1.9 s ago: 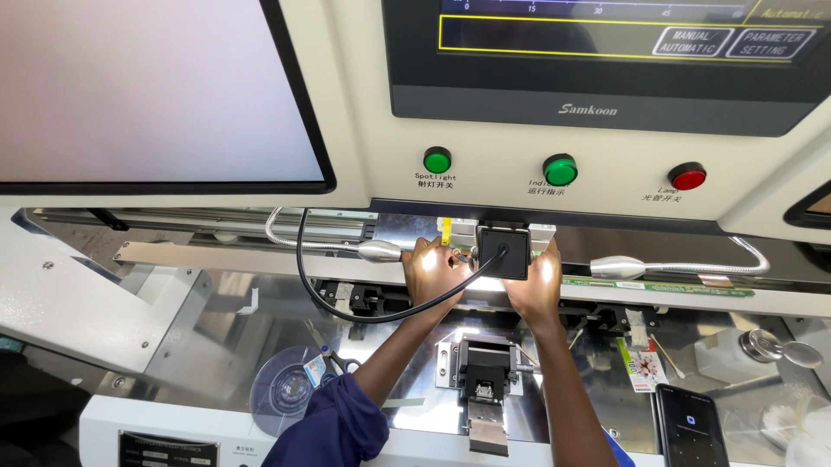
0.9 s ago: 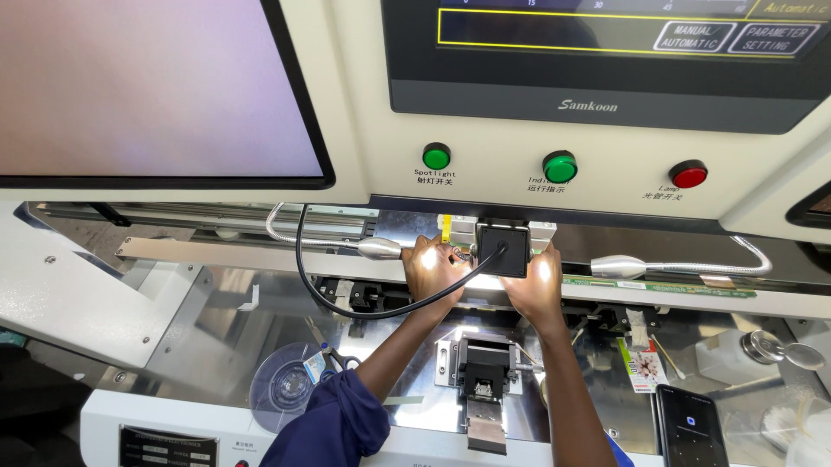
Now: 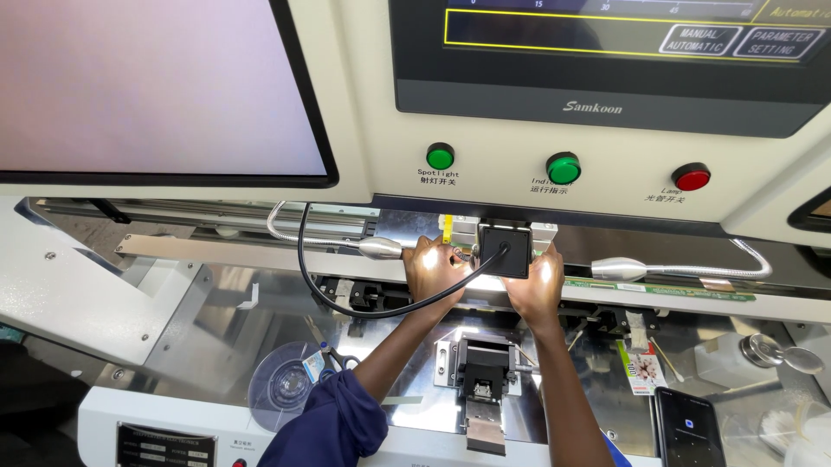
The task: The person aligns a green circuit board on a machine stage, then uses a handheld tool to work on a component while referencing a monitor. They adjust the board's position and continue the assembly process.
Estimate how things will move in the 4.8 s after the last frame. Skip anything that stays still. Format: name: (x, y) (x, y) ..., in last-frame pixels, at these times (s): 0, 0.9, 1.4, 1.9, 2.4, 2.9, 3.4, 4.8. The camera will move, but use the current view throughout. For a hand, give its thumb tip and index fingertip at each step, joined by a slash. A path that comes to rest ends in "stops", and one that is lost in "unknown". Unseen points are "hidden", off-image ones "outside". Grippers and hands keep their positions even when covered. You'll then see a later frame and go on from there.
right hand: (499, 251)/(516, 241) (498, 249)/(515, 245) (488, 253)/(506, 262) (491, 256)/(515, 260) (491, 256)/(509, 264) (503, 261)/(514, 274) (496, 269)/(501, 272) (498, 265)/(516, 263)

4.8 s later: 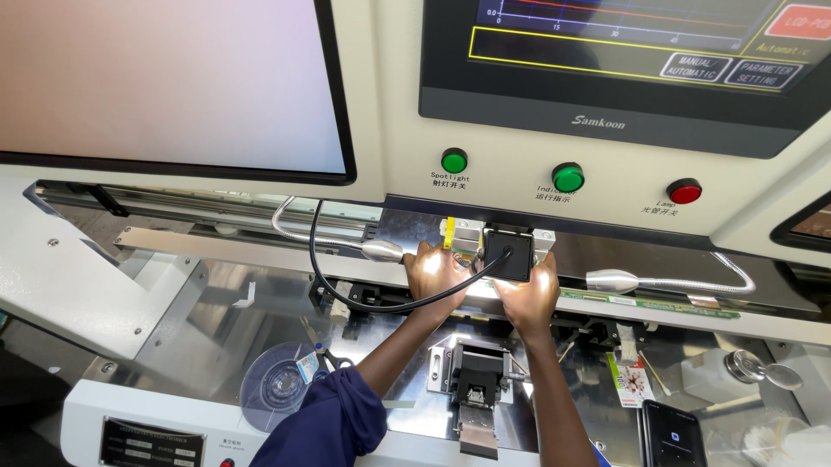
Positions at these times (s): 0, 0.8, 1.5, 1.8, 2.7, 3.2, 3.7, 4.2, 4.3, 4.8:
right hand: (499, 274)/(517, 273) (492, 260)/(514, 262) (490, 264)/(503, 265) (494, 261)/(504, 263) (497, 261)/(506, 267) stops

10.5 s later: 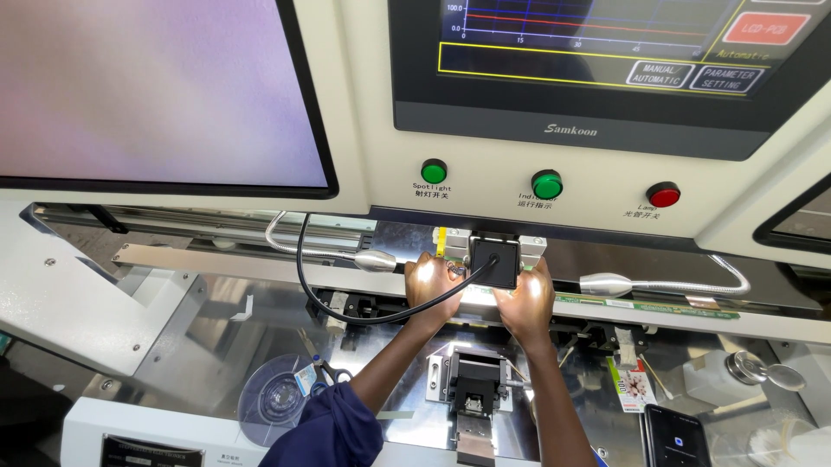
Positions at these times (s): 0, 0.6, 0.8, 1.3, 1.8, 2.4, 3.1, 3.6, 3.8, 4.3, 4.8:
right hand: (494, 278)/(502, 287) (494, 279)/(501, 286) (494, 279)/(500, 286) (495, 280)/(501, 287) (495, 280)/(501, 287) (496, 280)/(502, 286) (497, 281)/(502, 287) (499, 281)/(508, 294) (502, 281)/(511, 297) (514, 277)/(518, 293) (514, 299)/(517, 293)

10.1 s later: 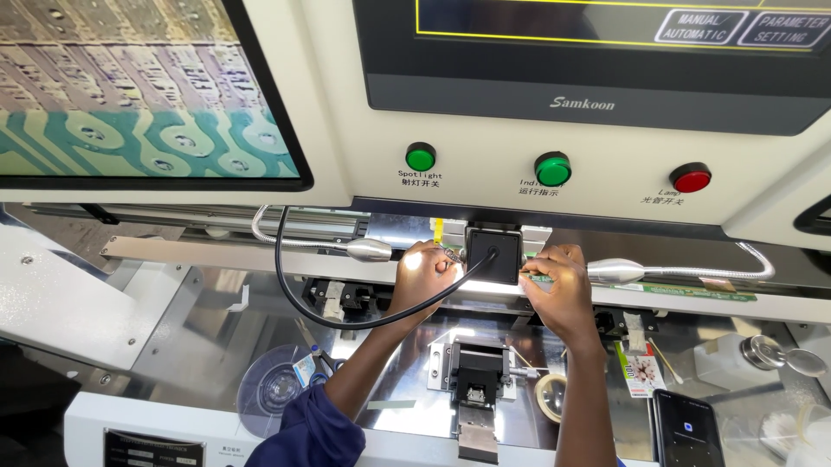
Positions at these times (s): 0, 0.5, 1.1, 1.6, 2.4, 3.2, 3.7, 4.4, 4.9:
right hand: (523, 280)/(523, 277) (522, 279)/(520, 275) (527, 278)/(524, 271) (532, 274)/(525, 266) (538, 266)/(531, 261) (540, 265)/(534, 262) (538, 268)/(533, 264) (529, 277)/(529, 273) (529, 277)/(527, 272)

